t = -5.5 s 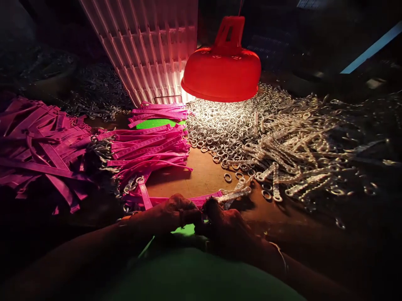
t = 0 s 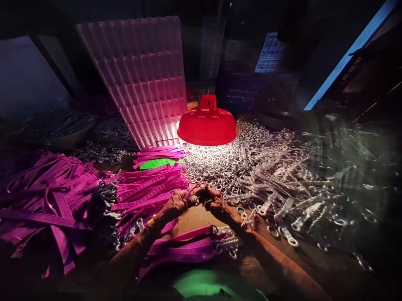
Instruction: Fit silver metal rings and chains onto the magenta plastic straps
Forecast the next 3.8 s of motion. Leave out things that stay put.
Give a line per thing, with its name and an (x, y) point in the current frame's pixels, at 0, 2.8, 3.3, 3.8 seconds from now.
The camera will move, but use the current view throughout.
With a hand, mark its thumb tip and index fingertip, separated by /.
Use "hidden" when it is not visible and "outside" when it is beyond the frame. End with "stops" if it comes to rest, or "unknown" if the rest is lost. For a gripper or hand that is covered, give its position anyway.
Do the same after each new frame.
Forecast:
left hand: (202, 202)/(192, 206) (194, 198)/(194, 204) (194, 188)/(191, 193) (198, 194)/(194, 199)
right hand: (205, 204)/(202, 200) (201, 187)/(200, 189) unknown

